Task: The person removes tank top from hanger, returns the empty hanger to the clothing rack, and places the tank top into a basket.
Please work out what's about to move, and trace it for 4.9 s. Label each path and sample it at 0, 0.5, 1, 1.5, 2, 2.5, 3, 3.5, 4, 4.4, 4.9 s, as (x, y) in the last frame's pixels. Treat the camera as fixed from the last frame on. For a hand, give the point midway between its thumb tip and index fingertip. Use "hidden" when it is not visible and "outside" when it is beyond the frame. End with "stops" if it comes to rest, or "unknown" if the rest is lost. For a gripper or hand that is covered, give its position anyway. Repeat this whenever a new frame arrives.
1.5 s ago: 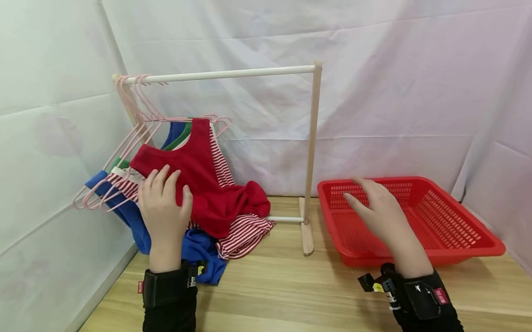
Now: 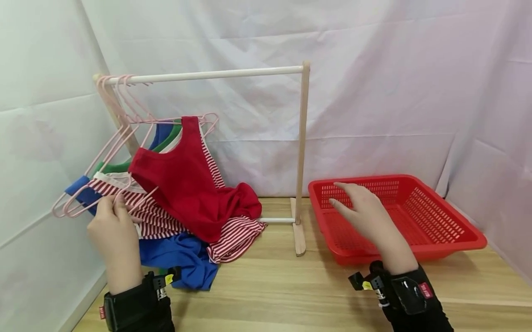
red tank top: (194, 184) (191, 179) (191, 174) (192, 175) (197, 179) (207, 188) (221, 202) (241, 209) (249, 212) (256, 212) (252, 215)
pink hanger: (155, 143) (158, 133) (165, 127) (168, 127) (181, 134) (195, 147) (214, 165) (247, 178) (263, 179) (278, 180) (288, 187)
left hand: (117, 199) (121, 193) (118, 191) (118, 193) (121, 195) (120, 199) (129, 203) (158, 202) (169, 203) (185, 204) (195, 201)
right hand: (334, 193) (333, 196) (333, 196) (334, 191) (332, 191) (328, 185) (325, 172) (307, 177) (308, 180) (309, 177) (302, 181)

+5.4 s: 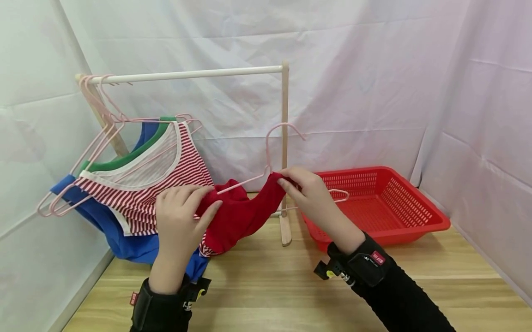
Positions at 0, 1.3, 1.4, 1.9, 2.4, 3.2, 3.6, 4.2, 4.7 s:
red tank top: (239, 212) (244, 208) (243, 208) (239, 207) (234, 203) (238, 212) (244, 221) stops
pink hanger: (264, 187) (281, 183) (282, 182) (282, 182) (280, 180) (275, 177) (270, 181) (274, 186) (260, 182)
left hand: (213, 194) (205, 197) (202, 196) (194, 194) (180, 186) (197, 191) (182, 188) (195, 211) (165, 198)
right hand: (276, 180) (293, 173) (294, 173) (293, 173) (294, 173) (285, 173) stops

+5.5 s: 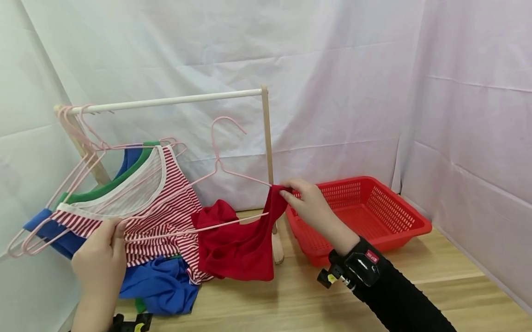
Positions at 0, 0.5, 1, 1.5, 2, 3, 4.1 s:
pink hanger: (219, 189) (199, 191) (189, 190) (184, 188) (185, 188) (201, 163) (230, 146)
left hand: (119, 224) (101, 228) (87, 233) (79, 234) (81, 234) (116, 213) (162, 184)
right hand: (279, 192) (279, 192) (283, 194) (284, 199) (277, 202) (280, 206) (269, 218)

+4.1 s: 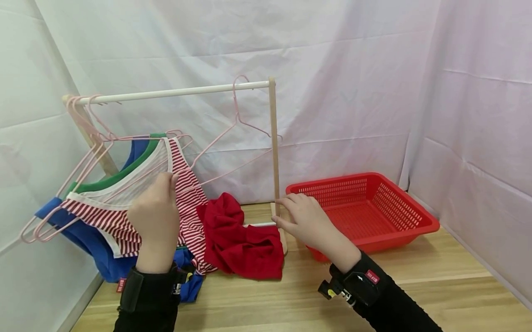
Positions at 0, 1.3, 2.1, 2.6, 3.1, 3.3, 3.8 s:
pink hanger: (236, 140) (251, 144) stops
left hand: (169, 177) (178, 186) (237, 222) (231, 234) (222, 235) (221, 234) (221, 230)
right hand: (274, 213) (284, 215) (279, 223) (253, 234) (238, 234) (231, 234) (226, 244)

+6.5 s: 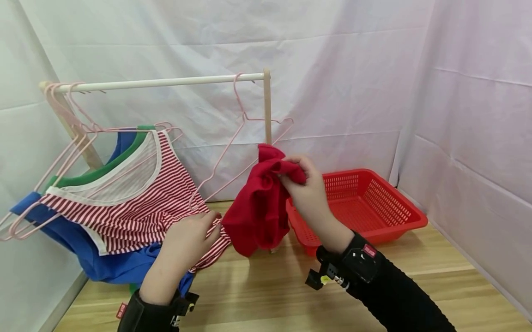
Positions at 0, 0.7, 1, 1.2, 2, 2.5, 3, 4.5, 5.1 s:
red tank top: (260, 205) (251, 224) (251, 228) (253, 228) (257, 226) (256, 231) (262, 219) (302, 210) (301, 215)
left hand: (217, 225) (221, 225) (226, 226) (230, 229) (228, 232) (225, 228) (231, 220) (260, 223) (259, 225)
right hand: (279, 169) (252, 207) (250, 220) (248, 236) (249, 239) (254, 232) (272, 207) (317, 203) (313, 221)

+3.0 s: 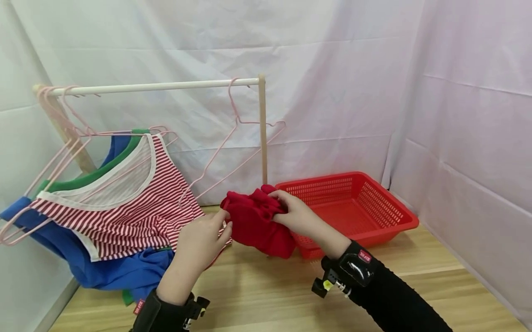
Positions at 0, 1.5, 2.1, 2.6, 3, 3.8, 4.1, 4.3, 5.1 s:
red tank top: (258, 221) (298, 212) (296, 217) (298, 221) (297, 221) (296, 225) stops
left hand: (227, 223) (256, 226) (255, 227) (255, 229) (257, 229) (193, 200) (138, 194) (105, 197) (44, 213)
right hand: (268, 209) (312, 205) (308, 223) (307, 229) (304, 221) (287, 199) stops

